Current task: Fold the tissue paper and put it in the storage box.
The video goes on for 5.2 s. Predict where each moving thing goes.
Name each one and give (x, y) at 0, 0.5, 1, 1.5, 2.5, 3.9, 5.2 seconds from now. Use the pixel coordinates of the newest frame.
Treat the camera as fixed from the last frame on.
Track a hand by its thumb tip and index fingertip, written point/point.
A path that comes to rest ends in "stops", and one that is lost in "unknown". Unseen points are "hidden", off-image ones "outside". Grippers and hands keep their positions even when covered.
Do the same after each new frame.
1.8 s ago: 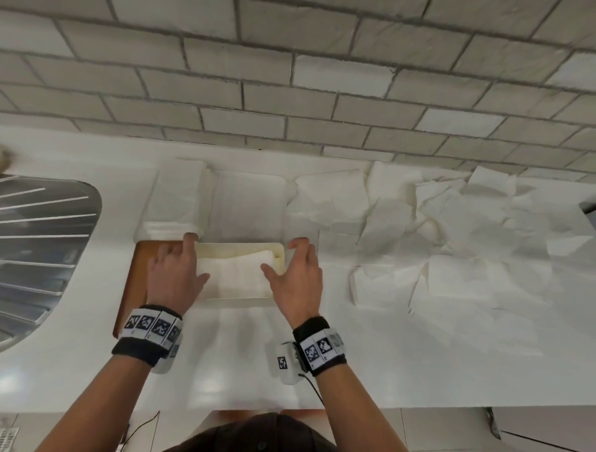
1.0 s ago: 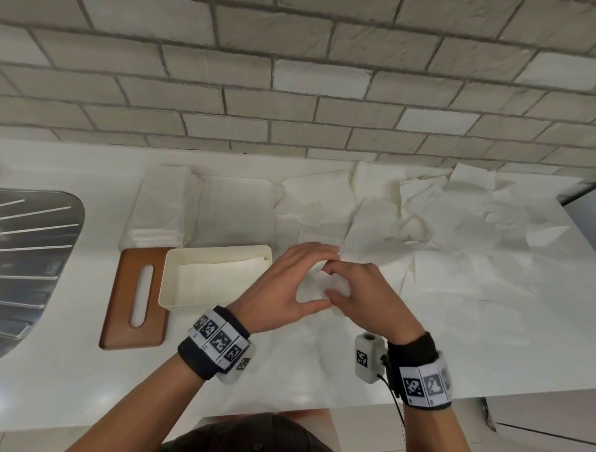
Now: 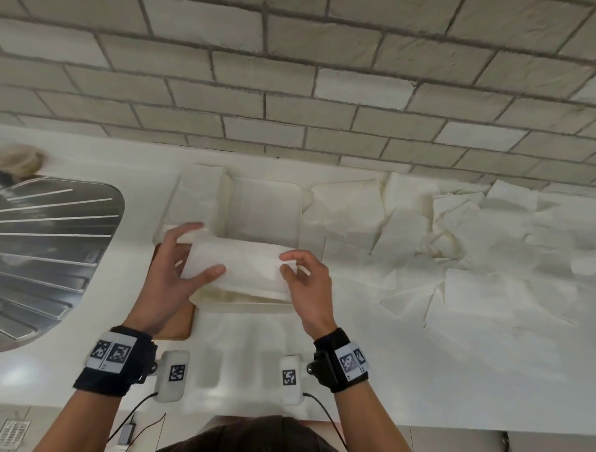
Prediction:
white tissue sheet: (242, 267) (266, 252) (254, 263) (249, 280) (223, 281) (223, 281) hidden
white tissue sheet: hidden hidden hidden (346, 259) (357, 253) (293, 285) (248, 242)
left hand: (221, 272)/(206, 232) (226, 262)/(229, 255) (222, 224)/(226, 223) (222, 282)/(217, 255) (360, 243)/(352, 241) (248, 235)/(269, 231) (239, 235)/(236, 220)
right hand: (286, 267)/(283, 259) (307, 265)/(308, 258) (278, 252)/(287, 260) (279, 258)/(293, 249) (405, 220)/(406, 227) (312, 281)/(323, 265) (265, 235)/(272, 221)

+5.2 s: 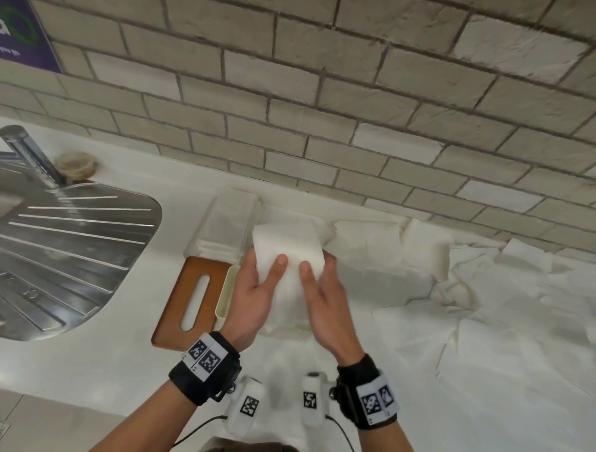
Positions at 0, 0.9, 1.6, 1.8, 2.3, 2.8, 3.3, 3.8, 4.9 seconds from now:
white tissue sheet: (289, 266) (279, 306) (281, 306) (281, 306) (281, 306) hidden hidden hidden hidden
white tissue sheet: hidden (414, 329) (413, 315) (420, 302) (403, 310) (285, 284) (266, 304) hidden hidden
white tissue sheet: hidden hidden hidden hidden (366, 335) (214, 307) (219, 282) (277, 288) (266, 304)
left hand: (280, 258)/(277, 244) (251, 306)/(250, 292) (386, 353)/(379, 336) (414, 323)/(391, 300) (368, 298)/(361, 290) (216, 280)/(207, 277) (230, 255)/(224, 254) (281, 274)/(280, 257) (353, 310)/(354, 311)
right hand: (306, 261)/(310, 249) (308, 299)/(319, 283) (400, 326)/(405, 320) (390, 312)/(400, 303) (387, 278)/(400, 252) (300, 249)/(304, 228) (298, 306)/(289, 300) (313, 273)/(323, 258) (350, 282)/(349, 267)

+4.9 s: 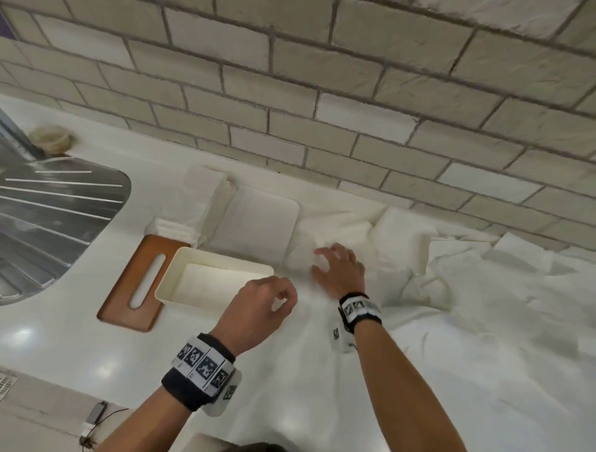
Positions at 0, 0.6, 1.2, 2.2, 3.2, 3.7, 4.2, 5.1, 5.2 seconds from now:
white tissue sheet: hidden (332, 271) (333, 271) (219, 290) (198, 291) (188, 291) hidden hidden hidden
white tissue sheet: (331, 238) (360, 318) (380, 321) (248, 269) (214, 282) (192, 248) (206, 286) (215, 292) (226, 298)
left hand: (292, 300)/(292, 302) (315, 286)/(300, 257) (323, 267)/(305, 252) (211, 253)/(202, 242) (200, 264)/(196, 262) (193, 229)/(189, 224) (197, 276)/(195, 252) (204, 283)/(216, 270) (224, 281)/(224, 267)
right hand: (313, 270)/(315, 254) (368, 327)/(373, 330) (392, 301)/(402, 301) (256, 243)/(254, 230) (246, 291)/(246, 289) (206, 264)/(233, 229) (253, 289)/(261, 255) (247, 289)/(245, 273) (281, 272)/(282, 266)

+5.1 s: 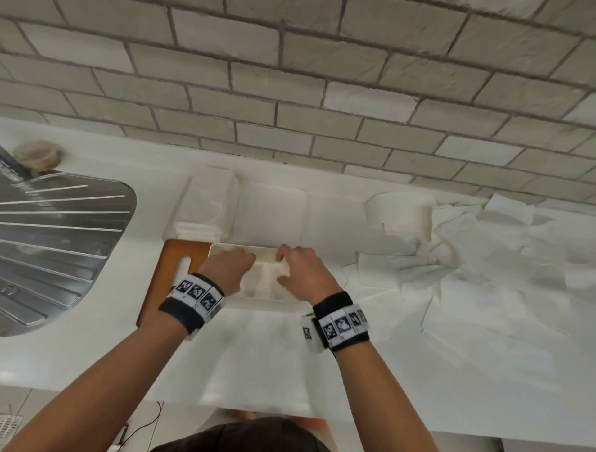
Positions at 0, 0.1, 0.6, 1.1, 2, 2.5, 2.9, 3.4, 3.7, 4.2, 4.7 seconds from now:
white tissue sheet: (263, 280) (280, 281) (280, 281) (280, 281) hidden hidden hidden hidden hidden hidden hidden
white tissue sheet: hidden hidden (365, 285) (393, 264) (256, 290) (195, 270) (222, 257) (228, 276) (228, 276) hidden hidden
white tissue sheet: hidden hidden hidden (388, 263) (242, 287) (155, 279) (125, 238) (175, 233) (213, 211) (250, 276) (246, 282)
white tissue sheet: hidden hidden hidden (368, 258) (233, 291) (157, 286) (128, 257) (171, 255) (162, 242) (181, 235) (244, 253)
left hand: (240, 276)/(249, 262) (264, 270)/(262, 257) (356, 296)/(346, 283) (368, 243)/(357, 258) (243, 239)/(246, 248) (157, 234)/(156, 232) (131, 219)/(118, 192) (191, 213)/(187, 209) (182, 183)/(180, 175) (201, 201)/(199, 200) (268, 232)/(268, 228)
right hand: (285, 274)/(280, 260) (317, 253)/(317, 247) (371, 279)/(376, 272) (400, 258)/(409, 253) (239, 262)/(234, 242) (177, 230)/(196, 229) (271, 253)/(260, 246) (246, 257)/(257, 231) (244, 234)/(246, 219) (281, 278)/(287, 276) (278, 242)/(306, 206)

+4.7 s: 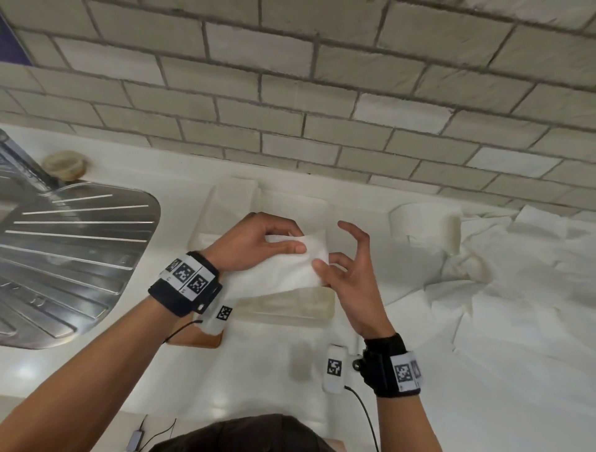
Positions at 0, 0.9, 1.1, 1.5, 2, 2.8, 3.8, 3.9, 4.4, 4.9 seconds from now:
white tissue sheet: (275, 268) (273, 291) (273, 291) (273, 291) (273, 291) hidden hidden hidden hidden hidden
white tissue sheet: hidden (405, 350) (405, 350) (424, 341) (410, 332) (302, 297) hidden hidden hidden hidden
white tissue sheet: hidden hidden hidden (414, 322) (418, 313) (409, 278) (277, 292) (285, 294) (291, 288) (276, 292)
left hand: (306, 252)/(306, 247) (348, 311)/(346, 312) (394, 339)/(388, 320) (365, 348)/(362, 325) (374, 316)/(345, 298) (271, 292)/(270, 255) (244, 277)/(248, 276) (261, 284)/(267, 281) (254, 294)/(267, 293) (403, 329)/(401, 324)
right hand: (316, 261)/(344, 224) (415, 302)/(395, 292) (417, 325)/(400, 290) (417, 319)/(416, 305) (428, 317)/(426, 289) (410, 285)/(405, 272) (308, 299)/(298, 289) (310, 300)/(305, 287) (286, 297)/(301, 303) (461, 345)/(461, 341)

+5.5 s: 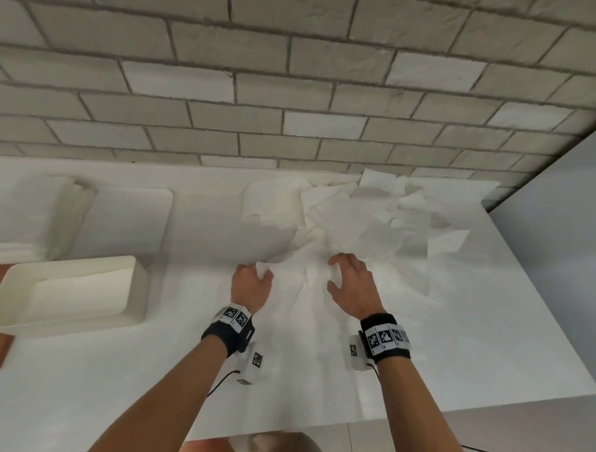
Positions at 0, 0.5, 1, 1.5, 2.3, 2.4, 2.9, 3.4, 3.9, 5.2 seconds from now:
white tissue sheet: (298, 275) (308, 271) (247, 299) (234, 297) (28, 266) (27, 273) (68, 293) (75, 295) stops
white tissue sheet: hidden hidden hidden hidden hidden hidden (286, 307) (286, 307) (316, 303) (305, 302)
left hand: (266, 272)/(260, 279) (268, 265)/(258, 265) (222, 313)/(216, 295) (220, 288)/(214, 300) outside outside (34, 287)/(22, 293) (48, 281)/(24, 272) (252, 320)/(249, 321) (294, 271)/(303, 272)
right hand: (331, 286)/(330, 266) (325, 273)/(326, 270) (240, 280)/(243, 280) (216, 280)/(227, 277) (87, 258)/(98, 265) (78, 258)/(98, 267) (107, 283)/(116, 277) (116, 274)/(133, 270) (313, 323)/(331, 298) (309, 288)/(311, 289)

